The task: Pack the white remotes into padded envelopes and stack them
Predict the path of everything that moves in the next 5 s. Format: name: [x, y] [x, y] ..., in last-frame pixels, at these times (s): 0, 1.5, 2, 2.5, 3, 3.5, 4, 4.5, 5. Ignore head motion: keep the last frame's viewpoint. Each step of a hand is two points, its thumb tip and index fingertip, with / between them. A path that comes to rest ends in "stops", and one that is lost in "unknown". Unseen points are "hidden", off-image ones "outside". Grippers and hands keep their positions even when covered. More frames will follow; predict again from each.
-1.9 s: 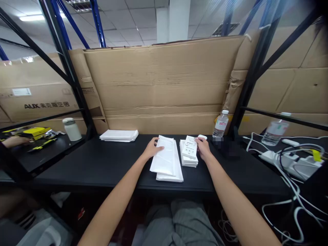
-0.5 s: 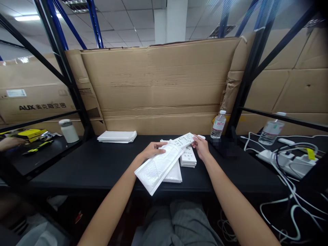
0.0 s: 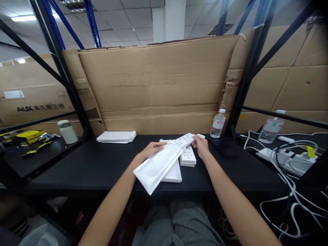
white padded envelope: [157, 167] [160, 160] [149, 145] [147, 144] [152, 144] [173, 129] [171, 136] [168, 136] [168, 136]
white padded envelope: [174, 172] [174, 172] [174, 172] [174, 172] [174, 172] [174, 172] [162, 157] stops
white boxed remote: [188, 155] [188, 155] [188, 155] [188, 155] [188, 155] [188, 155] [188, 155] [188, 155] [179, 151]
left hand: [165, 148]/[167, 144] [164, 147]/[167, 137] [149, 134]/[150, 125] [144, 134]/[144, 123] [149, 135]/[151, 125] [150, 140]/[150, 137] [162, 155]/[163, 147] [162, 156]/[163, 145] [161, 150]/[157, 140]
right hand: [192, 137]/[191, 134] [184, 139]/[180, 135] [192, 134]/[190, 131] [190, 134]/[189, 131] [161, 132]/[157, 130] [182, 128]/[182, 125] [188, 137]/[187, 132] [185, 139]/[183, 136] [185, 142]/[185, 145]

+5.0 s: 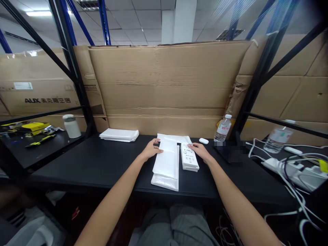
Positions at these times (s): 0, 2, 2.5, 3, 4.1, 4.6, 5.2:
white padded envelope: [167, 158] [163, 164] [163, 164] [163, 164] [156, 147] [160, 149] [160, 148]
white boxed remote: [189, 155] [194, 139] [194, 139] [195, 138] [190, 137] [186, 142] [183, 139]
right hand: [188, 145]/[188, 148] [201, 138]/[203, 136] [201, 138]/[203, 136] [202, 137]/[204, 136] [198, 138]/[201, 134] [198, 139]/[196, 136] [195, 136]/[196, 135]

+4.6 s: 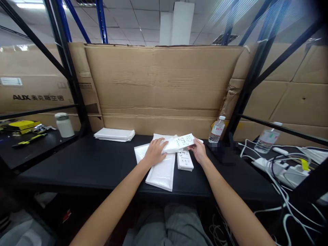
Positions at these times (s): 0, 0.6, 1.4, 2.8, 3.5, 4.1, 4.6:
white padded envelope: [155, 149] [155, 148] [156, 149] [180, 138] [171, 135] stops
left hand: [166, 153]/[168, 142] [167, 152]/[164, 139] [168, 149]/[166, 139] [156, 147]/[156, 141] [161, 151]/[160, 149] [162, 151]/[160, 149] unknown
right hand: [193, 139]/[191, 136] [190, 137]/[191, 135] [177, 140]/[174, 143] [189, 138]/[190, 136] [180, 135]/[180, 135] [183, 134]/[184, 132] [183, 148]/[185, 147]

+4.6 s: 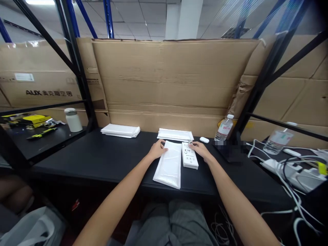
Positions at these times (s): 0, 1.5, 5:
white padded envelope: hidden [166, 169] [156, 142]
white boxed remote: [190, 154] [189, 142] hidden
right hand: [188, 146]/[190, 145] [197, 140]/[198, 137] unknown

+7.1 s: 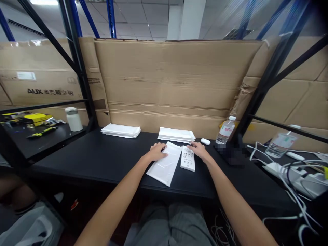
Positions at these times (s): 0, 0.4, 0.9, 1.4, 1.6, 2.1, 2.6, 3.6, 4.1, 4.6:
white padded envelope: [166, 163] [162, 156] [167, 155] [170, 156] [169, 157] stops
white boxed remote: [190, 157] [191, 156] [199, 146] [197, 149] [194, 149] [189, 148] [185, 149] hidden hidden hidden
left hand: [167, 155]/[167, 148] [163, 151]/[168, 147] [172, 162]/[173, 147] [174, 163]/[177, 149] [174, 162]/[176, 149] [172, 160]/[173, 148] [174, 161]/[175, 149] [174, 160]/[175, 150] [176, 160]/[177, 151] [176, 160]/[179, 151]

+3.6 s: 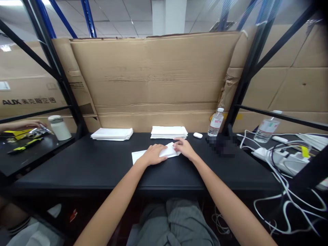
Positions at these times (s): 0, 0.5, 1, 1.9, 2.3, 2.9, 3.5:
white padded envelope: [155, 154] [155, 155] [156, 155] [157, 149] [159, 149] [169, 127] [167, 128]
left hand: [167, 158]/[168, 148] [169, 157]/[170, 148] [169, 157]/[171, 148] [169, 152]/[171, 142] [171, 152]/[172, 142] [172, 158]/[173, 158] [172, 158]/[173, 157]
right hand: [175, 146]/[173, 141] [170, 148]/[167, 139] [170, 149]/[167, 137] [171, 147]/[175, 133] [172, 146]/[169, 142] [179, 129]/[179, 123] [177, 126]/[177, 121]

